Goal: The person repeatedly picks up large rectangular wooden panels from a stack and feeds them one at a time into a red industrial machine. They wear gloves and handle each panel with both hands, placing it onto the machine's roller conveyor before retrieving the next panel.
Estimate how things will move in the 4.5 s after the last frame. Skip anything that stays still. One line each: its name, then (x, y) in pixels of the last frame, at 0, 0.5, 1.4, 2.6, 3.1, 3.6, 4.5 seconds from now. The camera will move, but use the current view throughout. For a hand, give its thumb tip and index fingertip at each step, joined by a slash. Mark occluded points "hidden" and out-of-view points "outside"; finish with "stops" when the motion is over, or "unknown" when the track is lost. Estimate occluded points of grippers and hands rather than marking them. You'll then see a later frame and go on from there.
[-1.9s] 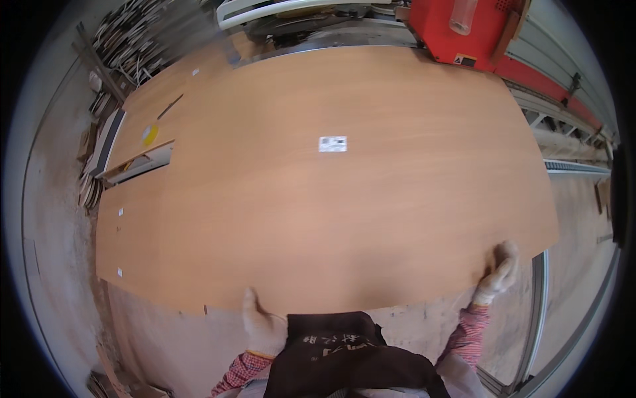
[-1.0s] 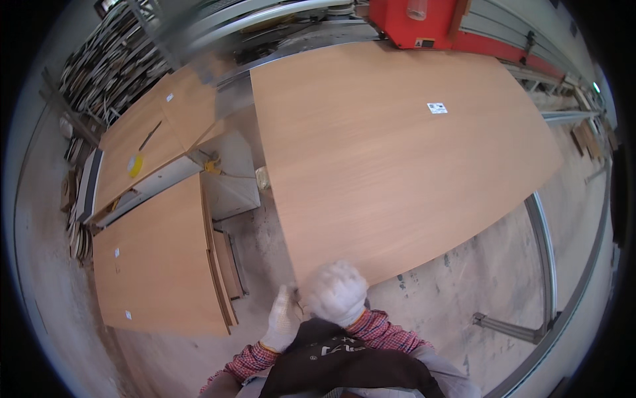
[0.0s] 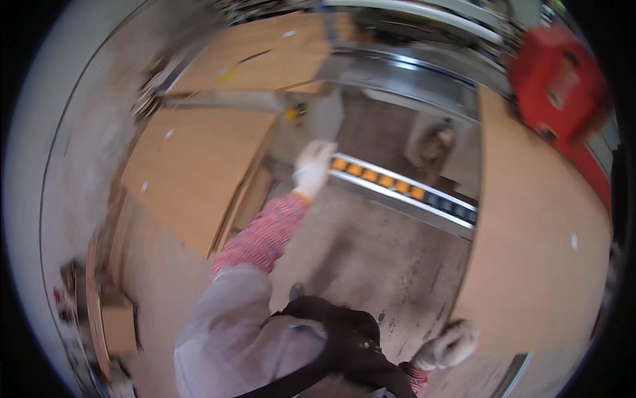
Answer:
large wide wooden panel: (542, 234) (572, 235) hidden hidden hidden hidden hidden
long narrow wooden panel: (179, 199) (179, 199) (163, 212) (176, 186) (315, 93) (357, 80) (395, 89)
left hand: (326, 148)/(323, 147) (337, 147)/(331, 144) (188, 245)/(194, 245) (147, 210)/(157, 206) (190, 132)/(200, 132) (214, 116)/(223, 117) (218, 117)/(219, 115)
right hand: (467, 325)/(456, 326) (530, 316)/(526, 316) (234, 240)/(242, 246) (437, 273)/(432, 280) (492, 159)/(490, 176) (417, 162)/(439, 142) (443, 161)/(445, 145)

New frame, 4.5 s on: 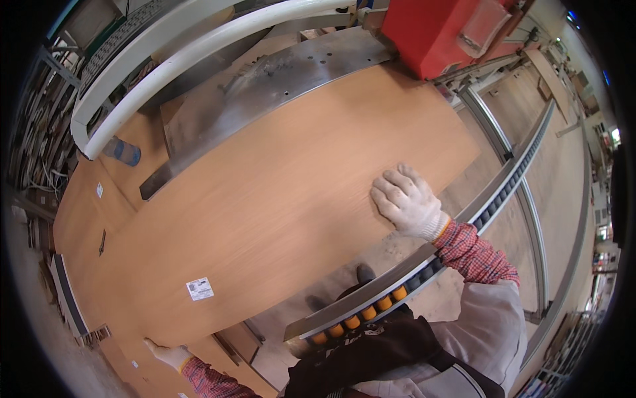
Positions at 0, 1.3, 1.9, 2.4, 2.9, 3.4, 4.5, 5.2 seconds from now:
long narrow wooden panel: (283, 194) (325, 169) (391, 126) (432, 106) (449, 76) (541, 72) stops
long narrow wooden panel with handwriting: (165, 351) (165, 351) (165, 351) (165, 351) (165, 351) (165, 351) (255, 389) outside
left hand: (151, 335)/(145, 326) (178, 303)/(188, 289) (255, 261)/(250, 250) (256, 321)/(256, 313) (256, 309)/(256, 303) (222, 384)/(223, 378) outside/(241, 393) (210, 397)/(211, 384)
right hand: (385, 205)/(378, 191) (395, 199)/(379, 180) (320, 243)/(301, 231) (372, 207)/(357, 194) (429, 157)/(412, 139) (254, 334)/(254, 326) (391, 337)/(387, 332) (482, 351)/(476, 356)

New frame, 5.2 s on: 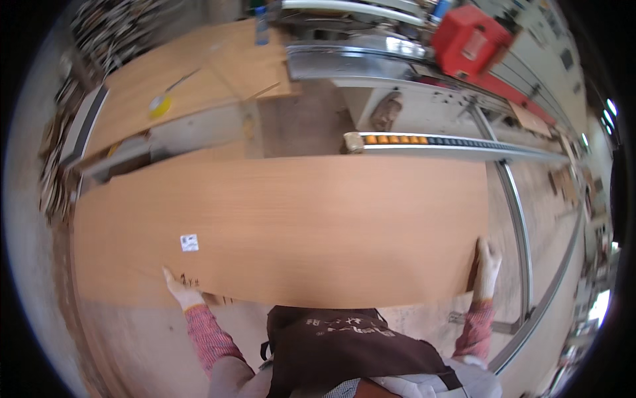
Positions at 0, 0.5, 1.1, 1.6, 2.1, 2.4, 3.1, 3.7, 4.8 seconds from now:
long narrow wooden panel with handwriting: (288, 229) (343, 76) (354, 59) (348, 73) (387, 68) (406, 63) (418, 56) (441, 58) (466, 96)
left hand: (163, 266)/(172, 260) (153, 152)/(159, 151) (192, 128)/(198, 129) (153, 141)/(151, 143) (187, 131)/(188, 135) (216, 126)/(217, 129) (230, 115)/(242, 116) (319, 100)/(323, 106) (348, 136)/(336, 135)
right hand: (483, 238)/(477, 251) (442, 118)/(439, 129) (401, 123)/(408, 106) (390, 121)/(386, 105) (423, 118)/(422, 108) (439, 121)/(437, 109) (402, 117)/(398, 102) (363, 126)/(360, 103) (427, 108)/(428, 98)

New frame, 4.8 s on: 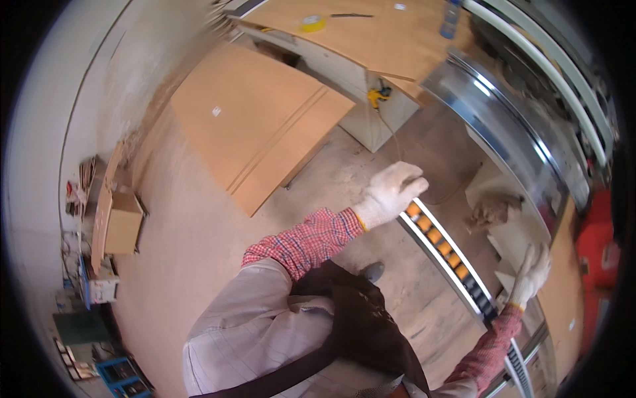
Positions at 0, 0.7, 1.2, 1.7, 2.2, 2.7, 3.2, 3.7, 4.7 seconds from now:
wide wooden panel: (248, 119) (237, 112) (228, 125) (251, 151) (272, 155) (358, 177) (448, 203) (461, 203) (495, 208)
left hand: (414, 184)/(409, 173) (221, 192)/(228, 197) (220, 206)/(235, 208) (196, 191)/(201, 185) (199, 179)/(212, 177) (199, 154)/(215, 149) (239, 139)/(254, 134) (269, 134)/(287, 133) (269, 145)/(280, 139)
right hand: (529, 250)/(542, 243) (324, 99)/(334, 91) (302, 156)/(312, 158) (337, 203)/(334, 207) (459, 209)/(464, 216) (519, 274)/(516, 276) (528, 293)/(526, 297) (429, 295)/(436, 292) (447, 336)/(455, 329)

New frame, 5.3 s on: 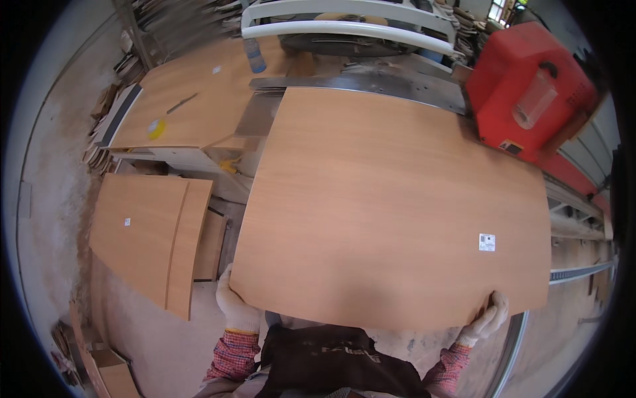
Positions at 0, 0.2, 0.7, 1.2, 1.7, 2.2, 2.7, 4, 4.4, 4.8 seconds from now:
wide wooden panel: (397, 204) (417, 212) (471, 223) (508, 224) (543, 215) (600, 243) stops
wide wooden panel: (141, 234) (141, 234) (141, 234) (141, 234) (141, 234) (137, 238) (130, 237) (171, 276) (220, 264) (298, 250)
left hand: (228, 268)/(239, 258) (257, 275)/(270, 265) (347, 290)/(362, 281) (353, 310)/(361, 307) (222, 318)/(234, 319) (170, 312)/(180, 312) (163, 310)/(176, 308) (142, 305)/(151, 298) (123, 280)/(130, 272) (143, 262)/(130, 250)
right hand: (492, 308)/(493, 295) (464, 307)/(469, 296) (371, 300)/(374, 300) (454, 290)/(457, 288) (513, 280)/(510, 278) (200, 213)/(203, 196) (202, 200)/(210, 190) (349, 280)/(376, 280) (449, 271)/(453, 273) (473, 269)/(473, 274)

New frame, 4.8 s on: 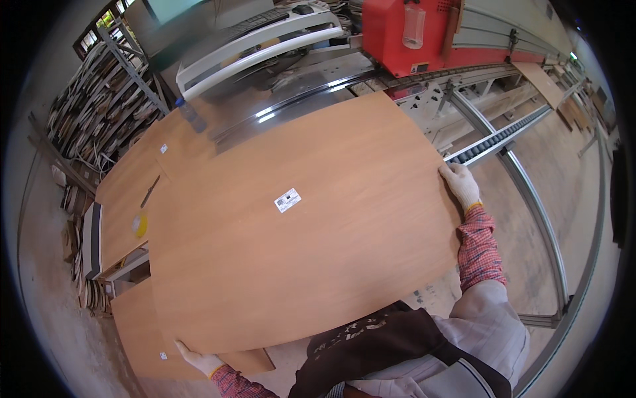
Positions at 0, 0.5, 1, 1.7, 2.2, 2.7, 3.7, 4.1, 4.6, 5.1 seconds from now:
wide wooden panel: (308, 219) (326, 193) (317, 183) (318, 181) (286, 170) (237, 183) (222, 217) (339, 182) (211, 287) (211, 287)
wide wooden panel: (144, 338) (144, 338) (144, 338) (144, 338) (144, 338) (144, 338) (144, 338) (144, 338) (144, 338) (174, 322)
left hand: (192, 338)/(175, 336) (195, 330)/(200, 318) (188, 320)/(193, 309) (186, 330)/(193, 321) (198, 319)/(203, 309) (229, 300)/(232, 288) (363, 314)/(372, 315) (364, 319)/(373, 319) (261, 320)/(262, 313) (178, 374)/(184, 372)
right hand: (442, 166)/(447, 172) (444, 218)/(448, 207) (413, 219)/(414, 208) (429, 220)/(430, 211) (451, 214)/(447, 201) (459, 192)/(454, 184) (338, 232)/(335, 229) (400, 193)/(402, 188) (317, 243)/(318, 237) (238, 258)/(245, 258)

